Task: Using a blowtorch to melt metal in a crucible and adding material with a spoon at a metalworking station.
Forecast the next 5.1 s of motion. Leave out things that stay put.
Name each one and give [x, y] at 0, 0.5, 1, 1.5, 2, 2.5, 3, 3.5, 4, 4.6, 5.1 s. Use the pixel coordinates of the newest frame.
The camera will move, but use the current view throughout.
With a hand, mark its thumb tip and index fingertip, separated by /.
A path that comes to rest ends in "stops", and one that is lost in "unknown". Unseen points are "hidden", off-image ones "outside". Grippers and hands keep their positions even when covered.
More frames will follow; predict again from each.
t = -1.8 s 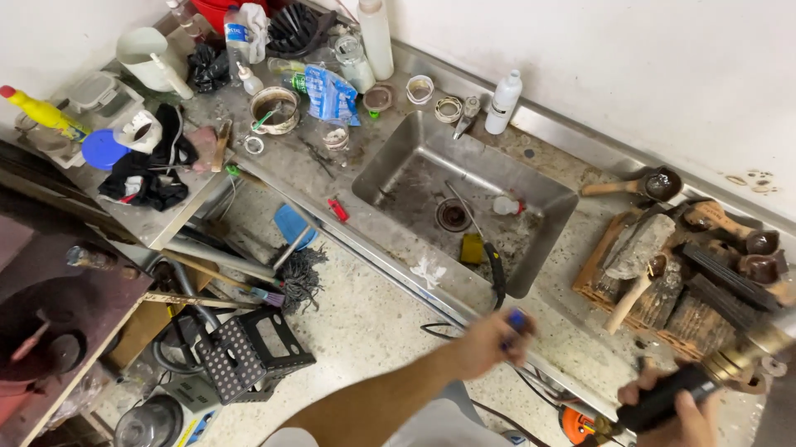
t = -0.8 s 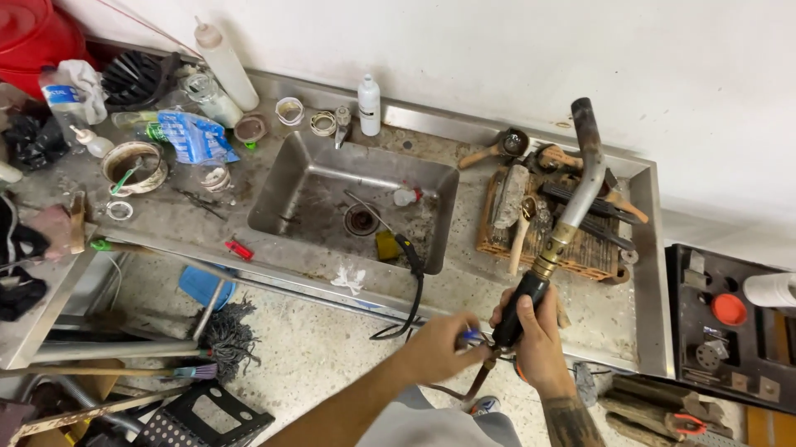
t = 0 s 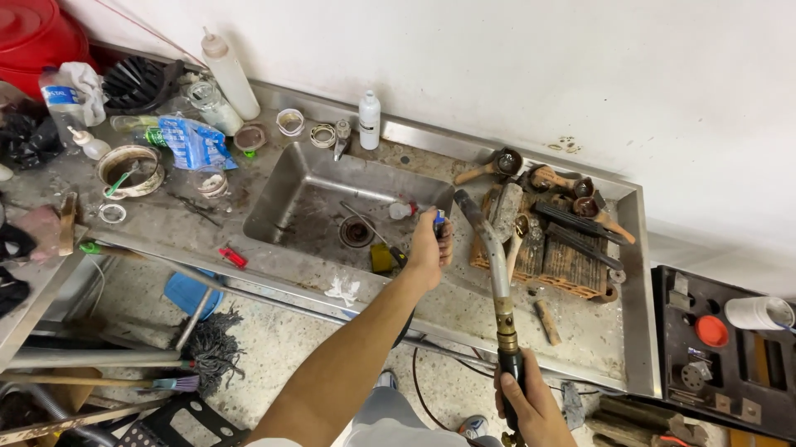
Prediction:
blowtorch with black handle: [505, 323] [527, 313] [645, 354] [654, 337] [636, 314] [629, 319] [651, 301] [657, 290] stops
blue lighter: [439, 225] [405, 245] [277, 274] [282, 271] stops
left hand: [436, 211]/[442, 233] [403, 236]/[411, 250] [281, 278]/[273, 273] [287, 274]/[275, 270] [282, 271]/[270, 266] [344, 328]/[341, 316] [451, 387]/[450, 376] outside [457, 425]/[450, 419] [449, 439]/[442, 434] [447, 440]/[439, 435]
right hand: [502, 367]/[496, 367] [528, 364]/[527, 344] [658, 417]/[650, 385] [668, 395]/[676, 359] [652, 369]/[655, 332] [658, 368]/[654, 328] [689, 343]/[667, 303] [699, 332]/[675, 293] stops

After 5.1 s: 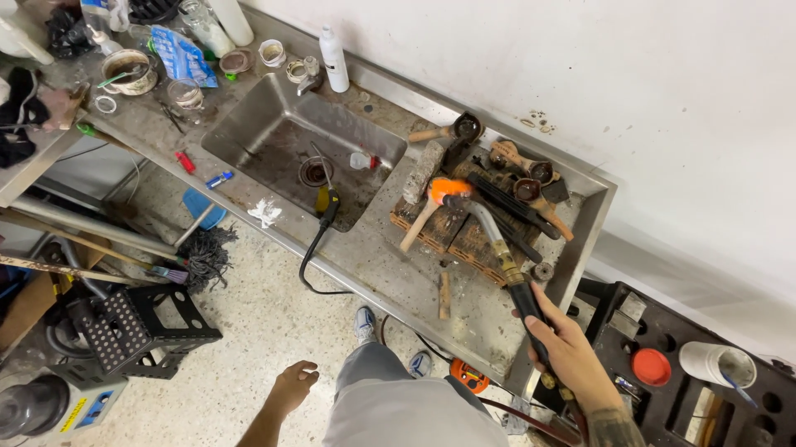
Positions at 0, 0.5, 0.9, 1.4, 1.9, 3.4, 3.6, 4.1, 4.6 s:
right hand: [533, 318]/[536, 278] [536, 323]/[539, 283] [541, 320]/[545, 281] [540, 316]/[544, 277] [536, 311]/[536, 279] [532, 322]/[535, 318] [537, 312]/[542, 309] [533, 313]/[536, 310] [531, 319]/[534, 316]

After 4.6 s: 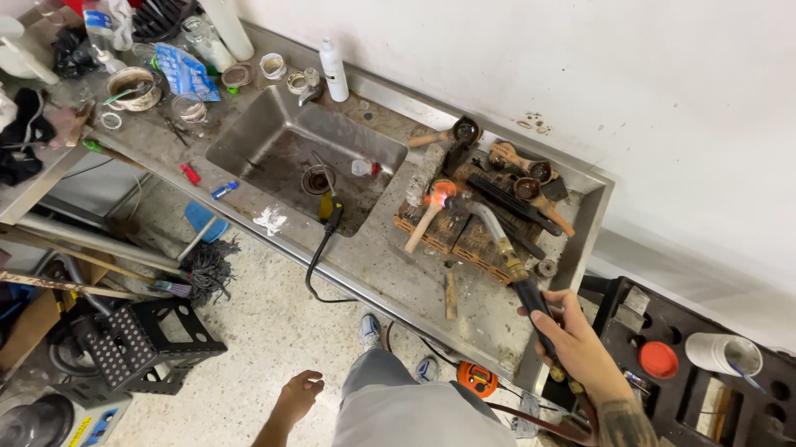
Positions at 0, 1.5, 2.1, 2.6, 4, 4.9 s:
blowtorch with black handle: [514, 267] [523, 265] [520, 265] [526, 262] [521, 262] [494, 272]
left hand: [321, 381]/[323, 378] [321, 376]/[323, 371] [321, 375]/[323, 371] [322, 374]/[324, 370] [315, 376]/[319, 372] [331, 318]/[334, 323]
right hand: [537, 311]/[539, 308] [544, 312]/[546, 309] [541, 312]/[545, 310] [547, 308]/[551, 308] [535, 316]/[536, 299] [502, 327]/[508, 309]

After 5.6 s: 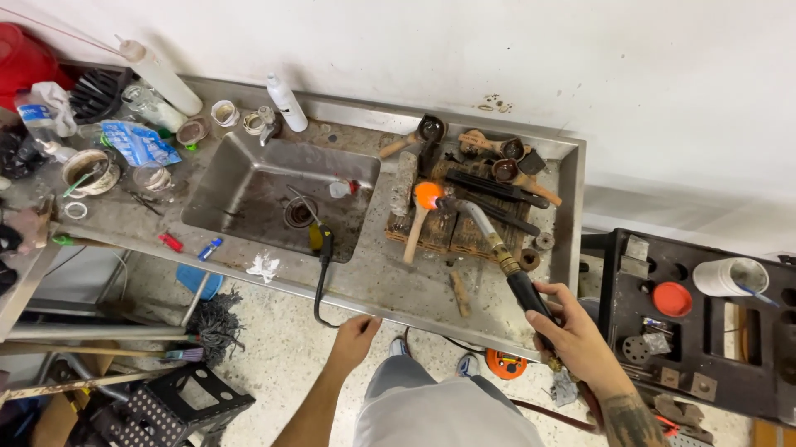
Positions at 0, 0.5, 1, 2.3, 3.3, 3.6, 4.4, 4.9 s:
blowtorch with black handle: [506, 261] [516, 255] [519, 255] stops
left hand: [379, 316]/[369, 335] [370, 361]/[373, 376] [376, 345]/[380, 357] [371, 358]/[373, 365] [373, 363]/[376, 372] stops
right hand: [530, 313]/[530, 294] [544, 305]/[541, 285] [548, 305]/[545, 284] [555, 304]/[554, 284] [553, 306]/[550, 288] [553, 306]/[551, 286] stops

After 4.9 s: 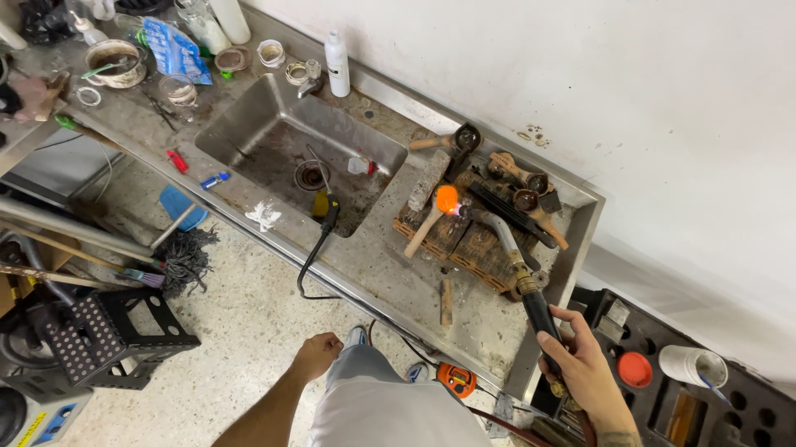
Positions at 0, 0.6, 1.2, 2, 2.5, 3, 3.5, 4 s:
right hand: [541, 335]/[542, 314] [544, 331]/[545, 314] [544, 331]/[544, 314] [542, 333]/[542, 314] [544, 330]/[543, 313] [542, 322]/[542, 304] [535, 329]/[536, 312] [539, 316]/[539, 301]

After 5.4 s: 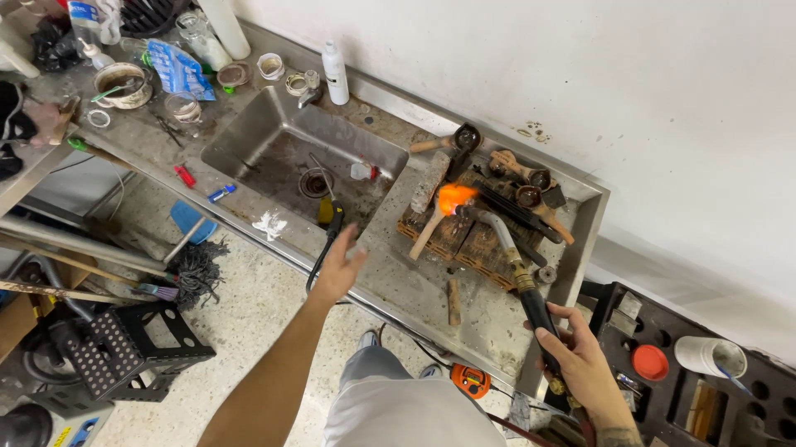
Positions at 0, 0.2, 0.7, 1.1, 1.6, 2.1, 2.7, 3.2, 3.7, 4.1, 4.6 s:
left hand: [363, 246]/[354, 223] [327, 202]/[340, 184] [359, 296]/[353, 270] stops
right hand: [541, 331]/[542, 312] [542, 329]/[543, 311] [544, 329]/[544, 312] [540, 333]/[546, 325] [539, 323]/[543, 317] [534, 327]/[536, 317] [540, 323]/[543, 316] [530, 318]/[534, 308] unknown

